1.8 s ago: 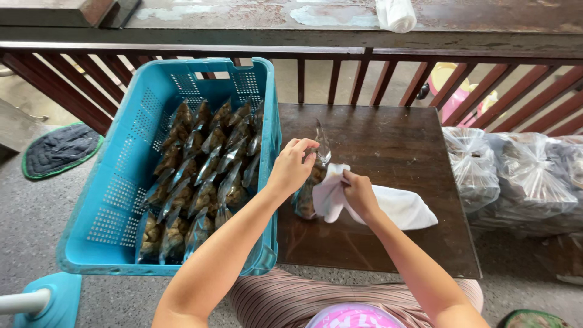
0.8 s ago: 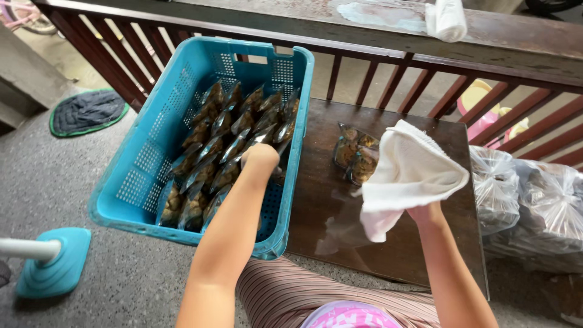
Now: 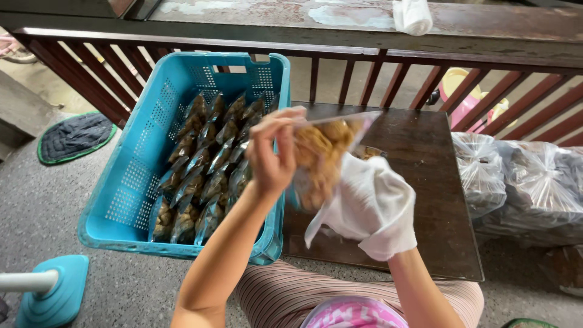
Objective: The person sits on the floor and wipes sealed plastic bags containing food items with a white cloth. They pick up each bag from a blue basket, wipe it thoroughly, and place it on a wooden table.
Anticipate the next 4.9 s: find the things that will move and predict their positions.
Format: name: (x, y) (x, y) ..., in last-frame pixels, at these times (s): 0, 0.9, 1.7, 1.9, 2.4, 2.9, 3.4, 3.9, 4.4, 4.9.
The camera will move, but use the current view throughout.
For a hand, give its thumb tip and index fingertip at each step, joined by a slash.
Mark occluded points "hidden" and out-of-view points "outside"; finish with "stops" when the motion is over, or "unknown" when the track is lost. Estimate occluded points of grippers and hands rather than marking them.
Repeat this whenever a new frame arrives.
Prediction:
white cloth: (369, 205) (448, 270) (395, 237) (396, 228) (398, 232) (398, 228) (391, 226) (382, 212) (397, 205) (399, 199)
clear pouch of brown snacks: (323, 157) (367, 270) (357, 283) (357, 278) (357, 280) (363, 282) (338, 249) (340, 226) (345, 215) (368, 229)
left hand: (290, 124)/(288, 121) (385, 203)/(377, 212) (373, 212)/(380, 219) (374, 214)/(378, 219) (373, 211)/(377, 221) (376, 216)/(373, 225) (370, 200)/(374, 205) (359, 191)/(372, 178) (365, 176)/(366, 173) (370, 192)/(375, 187)
right hand: (344, 182)/(355, 162) (422, 252)/(426, 225) (386, 240)/(399, 216) (393, 228)/(396, 214) (389, 233)/(399, 220) (388, 231)/(393, 219) (379, 222)/(376, 207) (371, 212)/(370, 195) (407, 224)/(403, 207) (394, 207)/(401, 187)

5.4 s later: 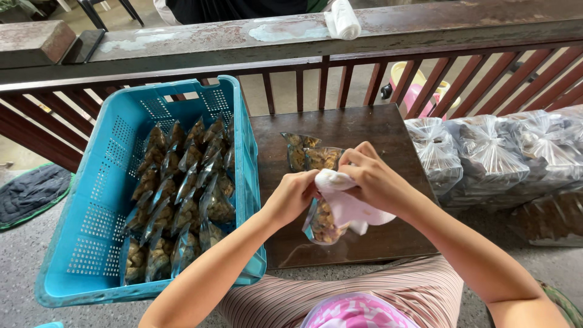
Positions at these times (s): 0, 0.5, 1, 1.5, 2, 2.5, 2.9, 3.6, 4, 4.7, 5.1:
white cloth: (348, 202) (338, 194) (355, 194) (354, 190) (303, 176) (306, 154) (298, 169) (299, 205) (315, 210) (312, 183) (295, 207)
clear pouch of brown snacks: (323, 219) (304, 215) (311, 217) (319, 197) (313, 215) (303, 218) (293, 188) (285, 163) (293, 177) (312, 175) (288, 154)
left hand: (316, 187)/(324, 178) (307, 176)/(313, 167) (300, 160)/(301, 161) (316, 160)/(293, 139) (308, 177)/(317, 156) (287, 161)/(313, 151) (262, 151)/(305, 146) (265, 144)/(282, 149) (253, 146)/(251, 141) (294, 162)/(305, 144) (265, 140)/(280, 135)
right hand: (341, 192)/(340, 178) (347, 192)/(339, 175) (359, 184)/(357, 177) (338, 181)/(329, 176) (291, 173)/(303, 135) (304, 170)/(302, 144) (285, 188)/(313, 151) (286, 223)/(314, 181) (330, 207)/(314, 201) (302, 200)/(322, 152) (288, 223)/(294, 184)

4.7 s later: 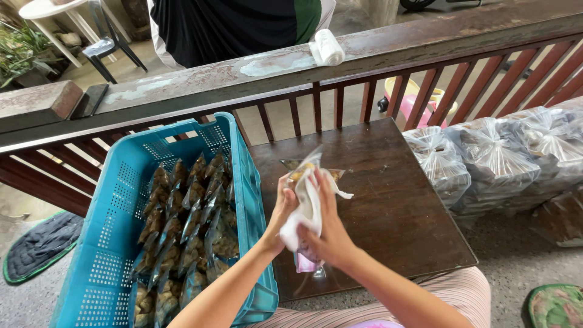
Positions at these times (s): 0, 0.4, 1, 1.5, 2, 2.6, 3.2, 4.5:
white cloth: (306, 208) (294, 231) (352, 221) (370, 234) (355, 215) (334, 225) (312, 243) (334, 237)
clear pouch of brown snacks: (304, 200) (282, 181) (297, 216) (352, 205) (343, 178) stops
left hand: (286, 189)/(298, 170) (257, 170)/(273, 163) (299, 195)/(316, 182) (313, 205)/(313, 193) (309, 206)/(310, 200) (320, 213)/(314, 199) (312, 218)/(314, 204) (232, 182)/(231, 174)
right hand: (298, 225)/(313, 177) (288, 249)/(291, 209) (362, 206)/(357, 174) (379, 198)/(368, 187) (362, 169)/(357, 157) (358, 198)/(349, 193) (323, 244)/(323, 210) (373, 204)/(347, 208)

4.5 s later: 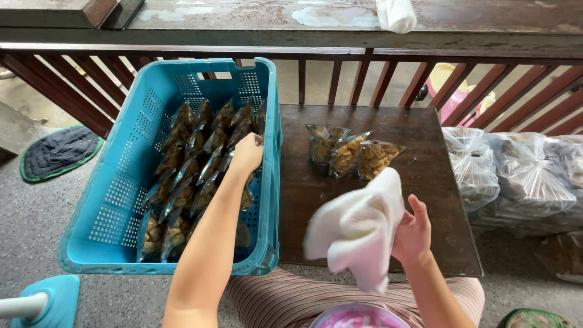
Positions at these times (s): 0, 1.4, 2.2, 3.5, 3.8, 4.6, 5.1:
white cloth: (360, 228) (398, 187) (366, 238) (368, 209) (355, 194) (361, 193) (370, 181)
clear pouch of brown snacks: (252, 164) (327, 206) (319, 234) (315, 228) (314, 228) (317, 220) (327, 224)
left hand: (259, 145)/(259, 136) (291, 138)/(293, 137) (359, 185)/(347, 177) (335, 187)/(335, 179) (335, 187)/(337, 178) (341, 182)/(343, 179) (345, 192)/(357, 170)
right hand: (412, 203)/(383, 201) (374, 225)/(391, 188) (368, 212)/(365, 205) (367, 227)/(363, 209) (350, 214)/(354, 198) (358, 197)/(353, 186) (360, 196)/(365, 185)

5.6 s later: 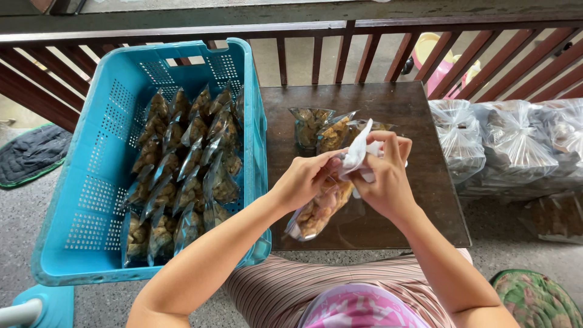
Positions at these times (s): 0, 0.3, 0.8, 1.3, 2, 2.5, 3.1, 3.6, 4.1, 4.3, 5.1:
white cloth: (360, 153) (355, 162) (355, 149) (349, 168) (350, 185) (363, 200) (350, 199) (362, 194) (371, 169) (344, 185) (330, 170)
clear pouch of brown snacks: (321, 202) (310, 206) (312, 209) (301, 219) (301, 218) (316, 211) (309, 209) (334, 202) (340, 178) (317, 169) (312, 160)
left hand: (334, 171)/(346, 147) (334, 176)/(349, 146) (330, 159)/(343, 145) (321, 169)/(340, 155) (332, 161)/(341, 156) (330, 187)/(337, 171) (325, 162)/(327, 161) (314, 140)/(313, 141) (330, 156)/(327, 141) (301, 141)/(320, 135) (289, 133)/(320, 134)
right hand: (347, 176)/(349, 160) (340, 175)/(349, 162) (349, 177)/(348, 163) (349, 186)/(341, 167) (354, 189)/(354, 177) (360, 199)/(352, 174) (356, 188)/(353, 172) (364, 181)/(335, 178) (369, 172)/(361, 157) (321, 205)/(326, 169) (329, 160)/(350, 130)

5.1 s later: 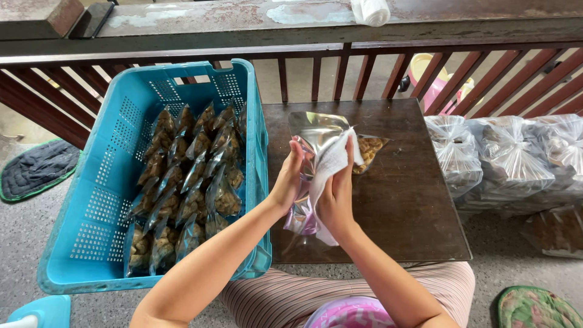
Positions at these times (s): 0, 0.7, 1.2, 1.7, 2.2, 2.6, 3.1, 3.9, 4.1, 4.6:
white cloth: (330, 178) (301, 193) (312, 220) (305, 191) (307, 185) (306, 177) (305, 211) (408, 173) (411, 174) (395, 172)
clear pouch of brown snacks: (312, 169) (290, 146) (291, 157) (311, 151) (299, 135) (303, 137) (288, 147) (370, 173) (384, 165) (382, 148)
left hand: (291, 143)/(320, 144) (267, 134)/(283, 122) (249, 124)/(277, 132) (276, 144)/(307, 137) (290, 134)/(302, 133) (291, 135)/(309, 136) (266, 130)/(293, 124) (282, 119)/(283, 113) (237, 106)/(238, 100) (306, 157)/(311, 156)
right hand: (329, 168)/(348, 140) (298, 196)/(322, 156) (332, 188)/(324, 179) (299, 214)/(293, 186) (294, 158)/(316, 126) (293, 162)/(311, 127) (291, 218)/(309, 178) (430, 173)/(419, 156) (433, 168)/(428, 155) (419, 148)/(420, 132)

